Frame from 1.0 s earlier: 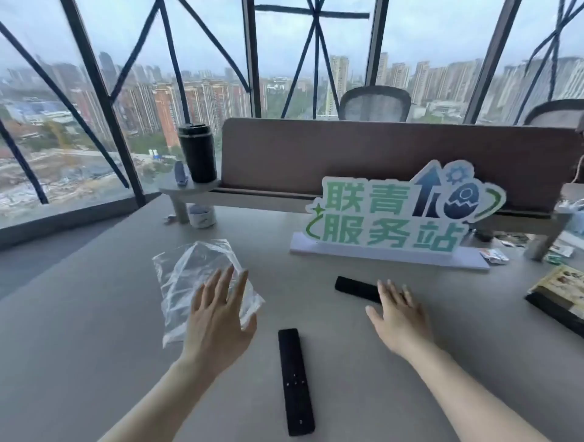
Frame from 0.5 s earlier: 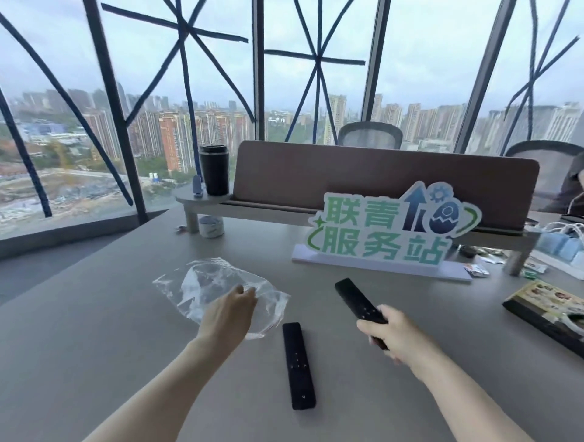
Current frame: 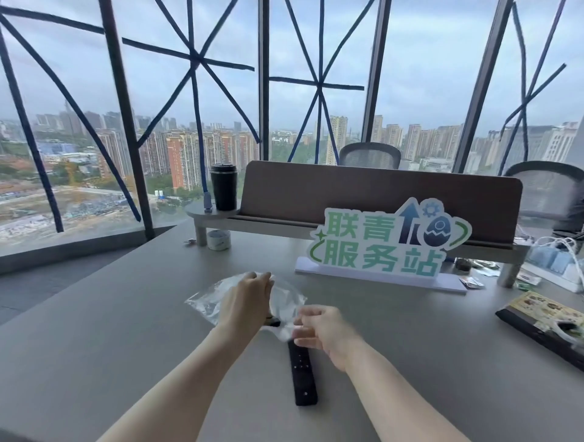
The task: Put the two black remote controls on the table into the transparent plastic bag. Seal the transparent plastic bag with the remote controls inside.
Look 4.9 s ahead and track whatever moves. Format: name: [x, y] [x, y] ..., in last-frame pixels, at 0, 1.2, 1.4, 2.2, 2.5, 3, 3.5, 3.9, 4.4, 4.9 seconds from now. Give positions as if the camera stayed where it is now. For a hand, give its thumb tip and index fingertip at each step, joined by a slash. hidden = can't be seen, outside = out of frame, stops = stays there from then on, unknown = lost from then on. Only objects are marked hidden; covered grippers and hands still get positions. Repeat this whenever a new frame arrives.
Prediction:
transparent plastic zip bag: [245, 305] [242, 330] [265, 318] [399, 331] [397, 338] [376, 350] [360, 357] [375, 324] [403, 372] [436, 368]
black remote control: [268, 321] [241, 313] [236, 312] [360, 323] [358, 325] hidden hidden hidden [383, 407] [407, 400]
black remote control: [302, 369] [252, 346] hidden hidden hidden hidden hidden hidden [343, 401] [372, 393]
black remote control: [542, 339] [542, 339] [542, 339] [525, 338] [539, 348] [386, 350] [372, 369] [380, 378] [394, 393] [417, 391]
left hand: [270, 277]/[268, 280] [263, 298]/[267, 299] [311, 295]/[313, 298] [441, 290]/[441, 296] [437, 296]/[439, 298] [402, 304]/[403, 303] [380, 373]/[382, 343] [315, 287]/[332, 278] [335, 272]/[336, 254] [362, 258]/[363, 260]
right hand: [304, 322]/[296, 315] [313, 340]/[302, 343] [410, 348]/[398, 350] [556, 352]/[568, 364] [550, 355]/[552, 368] [409, 352]/[405, 367] [423, 356]/[407, 347] [447, 296]/[424, 285] [463, 255]/[446, 246] [502, 237]/[489, 243]

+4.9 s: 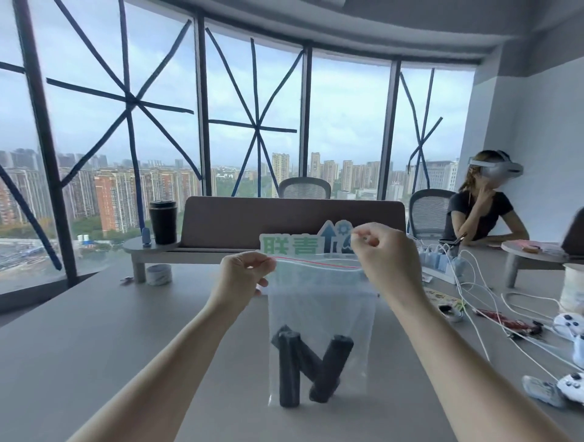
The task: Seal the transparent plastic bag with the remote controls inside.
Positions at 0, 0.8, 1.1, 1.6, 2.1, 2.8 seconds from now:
transparent plastic zip bag: [321, 330] [316, 328] [309, 324] [298, 318] [261, 305] [201, 293]
black remote control: [308, 361] [300, 366] [295, 364] [283, 361] [248, 345] [196, 323]
black remote control: [289, 369] [278, 368] [272, 367] [264, 360] [229, 343] [179, 322]
black remote control: [330, 369] [326, 378] [319, 377] [307, 371] [269, 356] [207, 315]
left hand: [274, 264]/[275, 265] [292, 255]/[295, 258] [289, 254]/[290, 256] [271, 247]/[277, 250] [223, 243]/[231, 241] [155, 241]/[162, 236]
right hand: [355, 237]/[349, 242] [302, 248]/[303, 254] [299, 245]/[299, 253] [302, 246]/[303, 255] [317, 254]/[324, 267] [238, 225]/[252, 233]

